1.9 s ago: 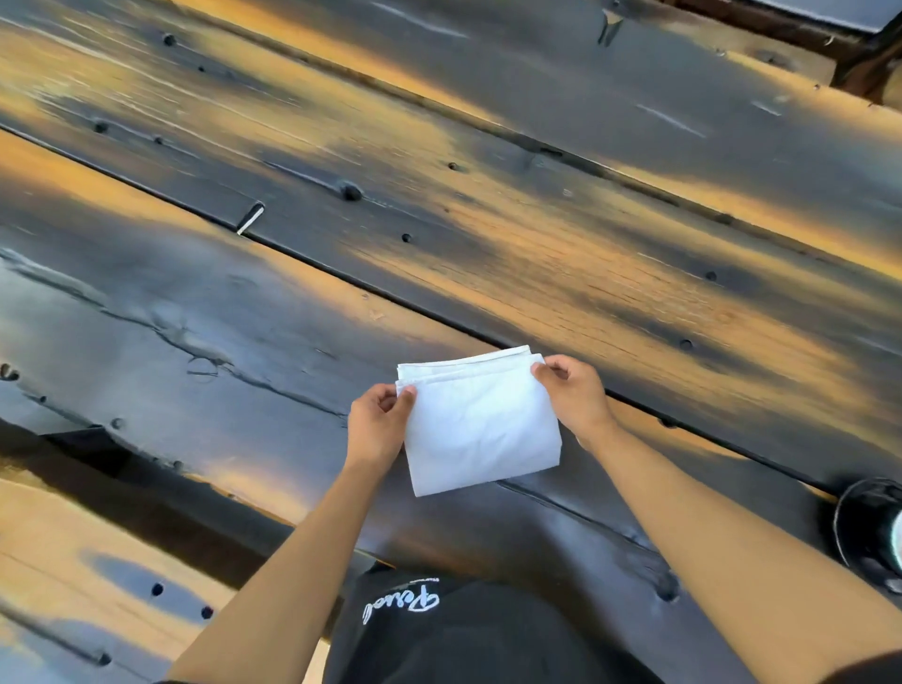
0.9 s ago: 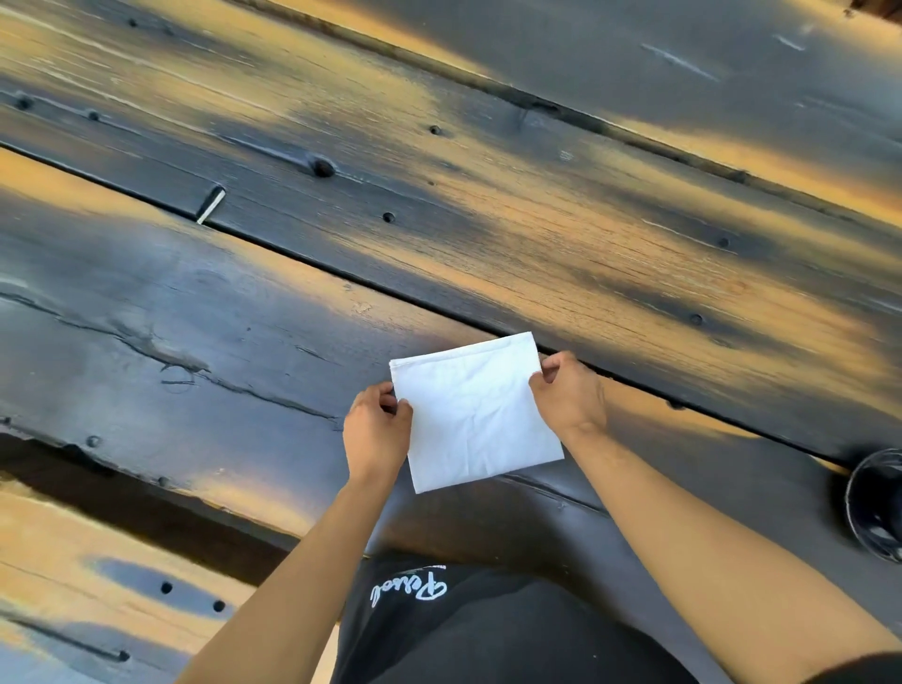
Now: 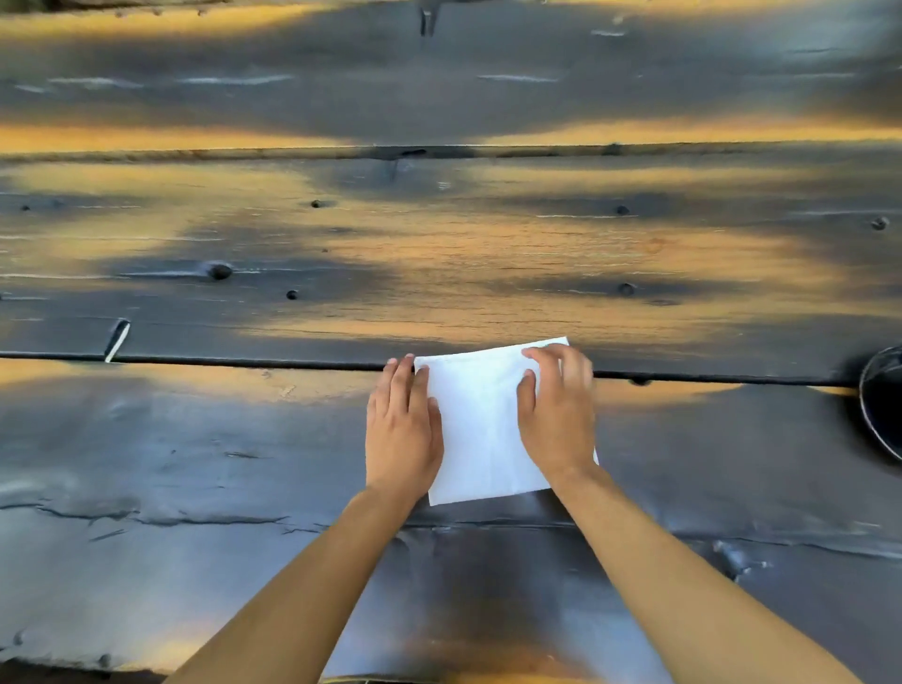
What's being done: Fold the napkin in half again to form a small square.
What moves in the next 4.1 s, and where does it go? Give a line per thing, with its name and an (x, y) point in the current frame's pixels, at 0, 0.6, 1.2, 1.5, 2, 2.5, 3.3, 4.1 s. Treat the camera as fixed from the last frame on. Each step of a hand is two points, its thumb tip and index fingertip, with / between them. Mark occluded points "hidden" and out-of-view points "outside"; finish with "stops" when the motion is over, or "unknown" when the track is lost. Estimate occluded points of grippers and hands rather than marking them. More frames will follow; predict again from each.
left hand: (428, 401)/(422, 371) (444, 403)/(427, 357) (443, 404)/(429, 357) (446, 402)/(427, 356) (437, 412)/(424, 364) (431, 457)/(420, 409) (434, 458)/(421, 409) (441, 467)/(432, 415)
right hand: (526, 374)/(522, 353) (459, 385)/(481, 336) (455, 387)/(467, 345) (491, 393)/(507, 346) (520, 391)/(541, 344) (456, 443)/(473, 390) (452, 436)/(461, 390) (566, 440)/(564, 398)

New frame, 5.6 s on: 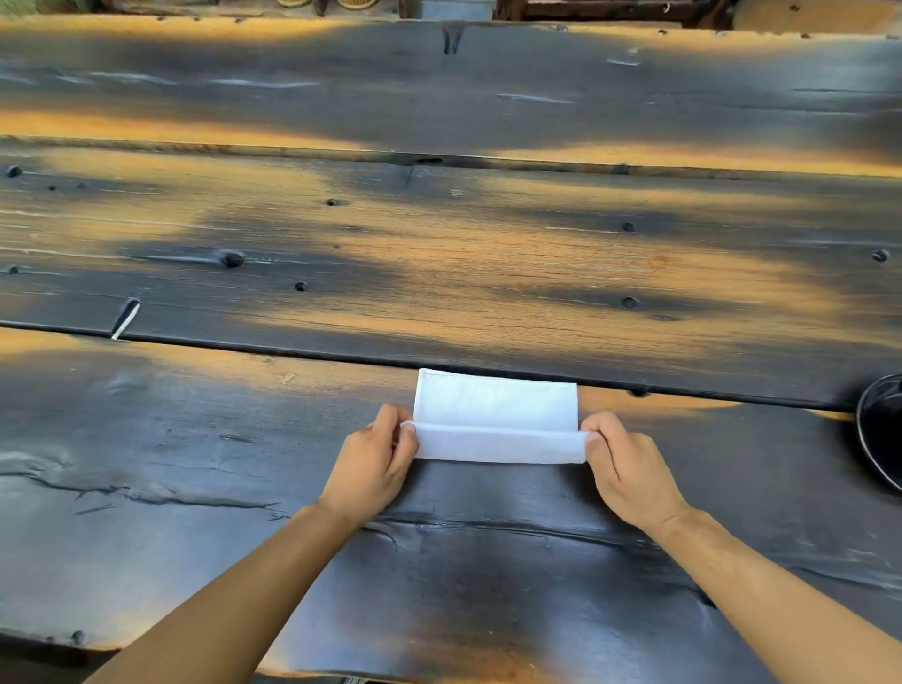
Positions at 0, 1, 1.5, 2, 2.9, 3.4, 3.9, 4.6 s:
left hand: (410, 420)/(405, 429) (419, 372)/(411, 385) (433, 413)/(431, 375) (436, 422)/(429, 374) (413, 412)/(417, 374) stops
right hand: (592, 429)/(584, 439) (581, 380)/(586, 395) (449, 399)/(446, 374) (444, 411)/(465, 366) (442, 383)/(454, 346) (480, 397)/(505, 352) (493, 387)/(522, 350) (540, 402)/(574, 362)

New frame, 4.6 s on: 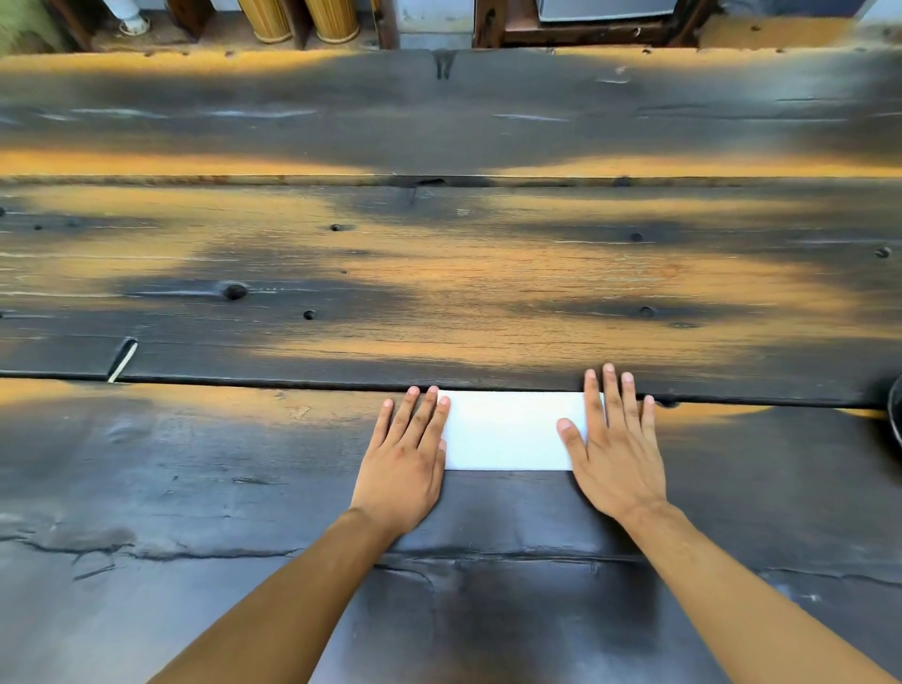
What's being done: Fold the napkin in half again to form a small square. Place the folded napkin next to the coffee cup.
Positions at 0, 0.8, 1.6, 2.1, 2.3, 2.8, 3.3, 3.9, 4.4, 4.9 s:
white paper napkin: (520, 430) (530, 436) (538, 481) (549, 483) (550, 472) (555, 444) (549, 447) stops
left hand: (439, 440)/(438, 399) (463, 476)/(430, 457) (512, 522)/(511, 471) (513, 523)/(524, 504) (517, 516)/(523, 490) (529, 440)/(523, 454) (528, 432)/(510, 430) (469, 417)/(453, 415) (370, 429)/(332, 397) (370, 429)/(333, 397)
right hand: (569, 419)/(598, 375) (486, 511)/(494, 463) (556, 547)/(539, 528) (585, 544)/(576, 521) (587, 524)/(575, 506) (587, 430)/(597, 463) (576, 435)/(596, 437) (566, 433)/(568, 417) (538, 411)/(553, 375) (537, 407)/(557, 372)

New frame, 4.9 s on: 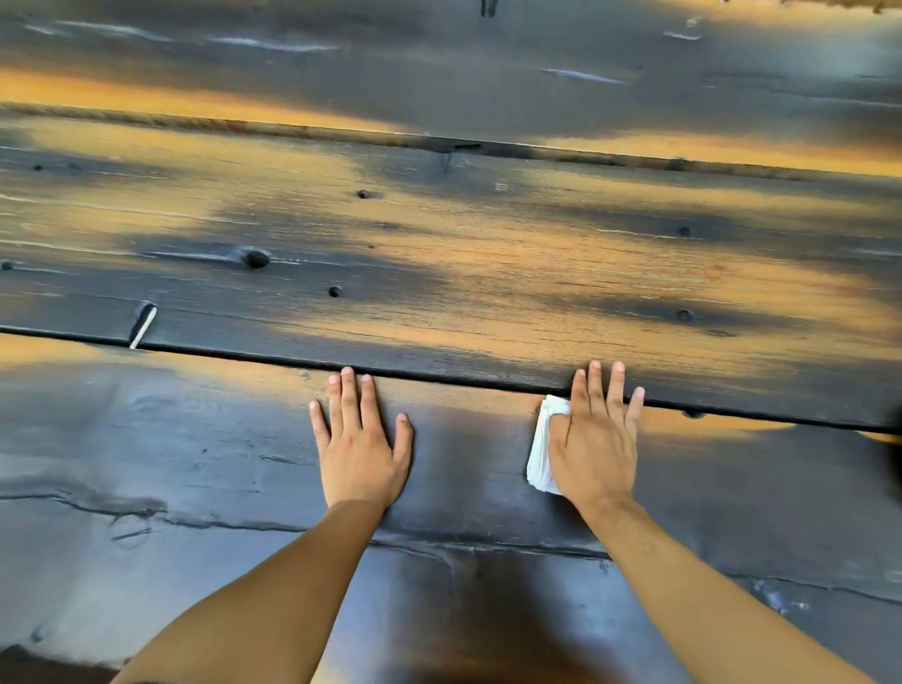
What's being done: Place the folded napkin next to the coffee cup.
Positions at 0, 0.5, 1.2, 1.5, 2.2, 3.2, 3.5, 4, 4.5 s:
white paper napkin: (569, 450) (569, 452) (570, 454) (570, 454) (565, 457) (563, 498) (571, 537) (717, 548) (832, 498)
left hand: (397, 418)/(359, 381) (399, 419)/(359, 381) (399, 419)/(360, 382) (398, 418)/(358, 380) (402, 419)/(361, 380) (547, 473)/(518, 497) (553, 513)/(529, 533) (699, 540)/(685, 536) (814, 494)/(801, 488)
right hand: (567, 412)/(588, 375) (522, 408)/(551, 361) (552, 416)/(578, 373) (526, 412)/(553, 362) (507, 408)/(539, 363) (601, 497)/(600, 532) (610, 539)/(616, 565) (757, 555)/(749, 560) (883, 502)/(864, 489)

